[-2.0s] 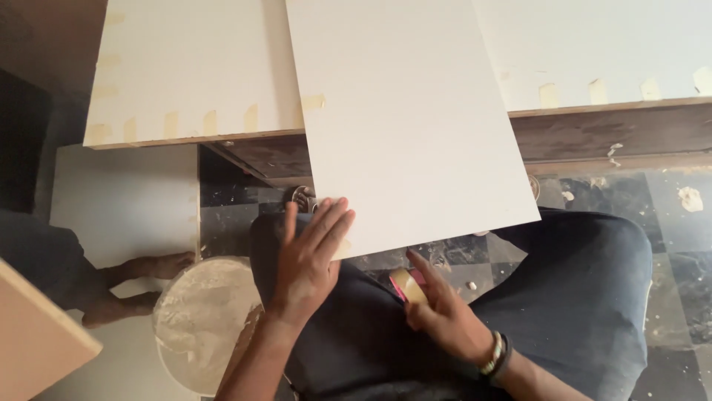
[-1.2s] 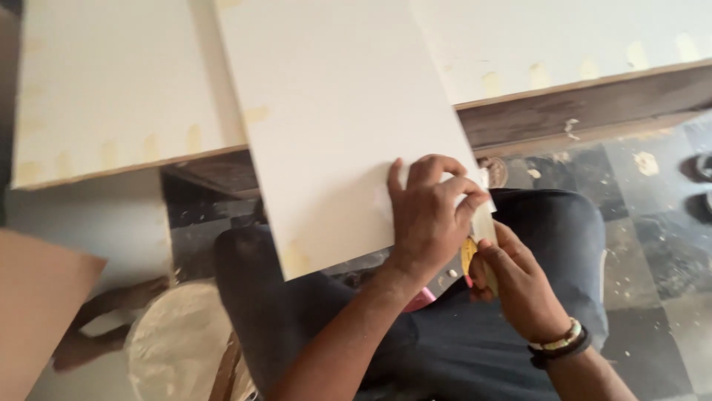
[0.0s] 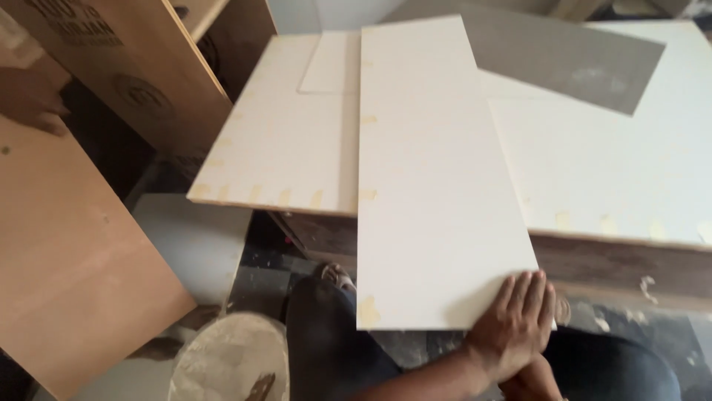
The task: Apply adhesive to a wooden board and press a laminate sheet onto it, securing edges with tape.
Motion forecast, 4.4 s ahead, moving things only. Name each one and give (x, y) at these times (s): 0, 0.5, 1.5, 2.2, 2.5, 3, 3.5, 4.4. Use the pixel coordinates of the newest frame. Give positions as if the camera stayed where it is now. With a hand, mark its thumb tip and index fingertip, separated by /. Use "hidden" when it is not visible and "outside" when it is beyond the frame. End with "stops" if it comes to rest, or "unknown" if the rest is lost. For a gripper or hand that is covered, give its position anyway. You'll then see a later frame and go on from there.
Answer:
roll of masking tape: hidden (449, 380) (395, 345) (392, 354) (432, 342) (480, 355) (482, 329) (471, 340)
left hand: (543, 317)/(548, 280) (463, 373)/(448, 342) (408, 298)/(397, 279) (398, 305)/(404, 273) (404, 305)/(415, 268) (493, 322)/(482, 320) (507, 296)/(488, 269) (494, 304)/(496, 273)
right hand: (514, 332)/(498, 319) (437, 386)/(457, 324) (400, 331)/(390, 315) (407, 320)/(407, 336) (439, 334)/(428, 328) (484, 339)/(472, 318) (491, 318)/(478, 298) (489, 299)/(480, 310)

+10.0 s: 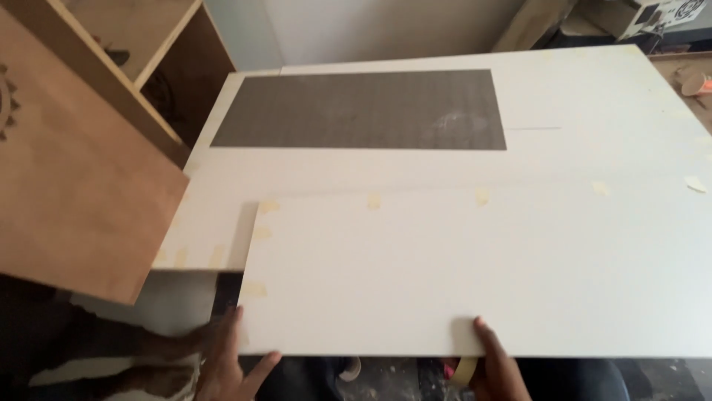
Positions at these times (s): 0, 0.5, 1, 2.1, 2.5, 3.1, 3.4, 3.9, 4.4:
long white laminated board: (506, 270) (452, 247) (444, 247) (465, 254) (486, 256) (444, 270) stops
roll of masking tape: (462, 370) (476, 350) (585, 384) (490, 386) (456, 386) (275, 364) (243, 382) (242, 375) hidden
left hand: (274, 351)/(237, 304) (285, 348)/(239, 304) (279, 321)/(267, 283) (401, 230)/(377, 198) (307, 306)/(267, 276) (247, 322)/(222, 304) (240, 371)/(236, 364) (249, 325)/(240, 320) (237, 356)/(237, 314)
right hand: (478, 329)/(466, 339) (490, 302)/(469, 325) (624, 354)/(600, 346) outside (466, 375)/(462, 342) (270, 390)/(284, 328) outside/(254, 331) (244, 352)/(238, 346) (234, 357)/(224, 361)

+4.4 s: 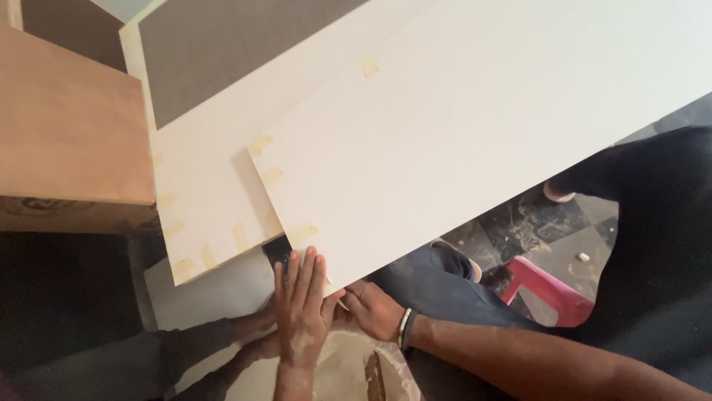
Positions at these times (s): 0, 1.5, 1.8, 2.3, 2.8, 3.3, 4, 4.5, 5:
roll of masking tape: hidden (401, 306) (395, 292) (399, 279) (438, 269) (437, 275) (443, 264) (487, 256) hidden
left hand: (343, 291)/(319, 258) (377, 272)/(369, 273) (369, 248)/(348, 244) (375, 265)/(367, 237) (449, 278)/(416, 259) (418, 227)/(387, 219) (405, 239)/(409, 208) (485, 237)/(474, 240) (493, 223)/(470, 196)
right hand: (339, 293)/(332, 300) (382, 285)/(372, 276) (396, 283)/(378, 264) (398, 248)/(395, 256) (449, 287)/(428, 236) (437, 258)/(420, 241) (438, 243)/(441, 256) (494, 265)/(470, 225) (474, 223)/(459, 221)

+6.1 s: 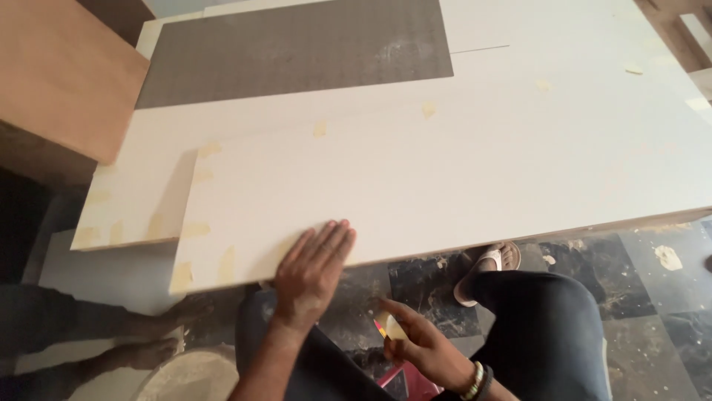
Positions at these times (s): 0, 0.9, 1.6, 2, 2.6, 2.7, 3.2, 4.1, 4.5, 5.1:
long white laminated board: (439, 178) (413, 172) (413, 172) (413, 172) (413, 172) (413, 172) (416, 170) (425, 175) stops
roll of masking tape: (389, 330) (349, 315) (342, 299) (339, 292) (340, 286) (344, 285) (438, 269) (433, 293) (428, 287) hidden
left hand: (336, 246)/(349, 228) (358, 293)/(350, 293) (361, 259)/(349, 230) (349, 249)/(350, 225) (345, 245)/(349, 222) (343, 240)/(348, 221) (332, 235)/(345, 217) (436, 294)/(420, 281) (430, 237)/(420, 236) (435, 258)/(427, 213)
right hand: (393, 341)/(383, 302) (352, 318)/(351, 269) (356, 259)/(349, 248) (351, 262)/(343, 268) (357, 252)/(355, 266) (359, 256)/(353, 266) (468, 236)/(446, 258) (431, 310)/(431, 252) (422, 266)/(411, 263) (425, 253)/(415, 255)

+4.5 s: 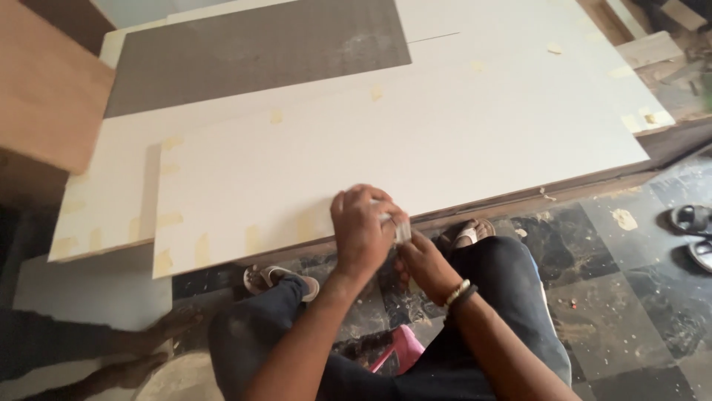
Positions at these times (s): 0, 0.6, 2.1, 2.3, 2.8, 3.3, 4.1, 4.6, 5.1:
long white laminated board: (389, 154) (389, 154) (389, 154) (389, 154) (389, 154) (358, 171) stops
roll of masking tape: (407, 265) hidden (437, 238) (441, 243) (465, 242) (488, 241) (481, 247) (471, 243) (475, 260)
left hand: (404, 216)/(395, 217) (411, 236)/(400, 196) (449, 185)/(434, 185) (454, 197)/(439, 181) (440, 213)/(445, 178) (420, 206)/(434, 184) (489, 215)/(482, 217) (488, 197)/(478, 181) (478, 207)/(489, 175)
right hand: (400, 246)/(391, 245) (403, 237)/(395, 241) (447, 225)/(435, 226) (449, 229)/(439, 223) (445, 224)/(436, 234) (527, 213)/(499, 219) (493, 249)/(482, 221) (481, 228)/(469, 231) (481, 224)/(481, 239)

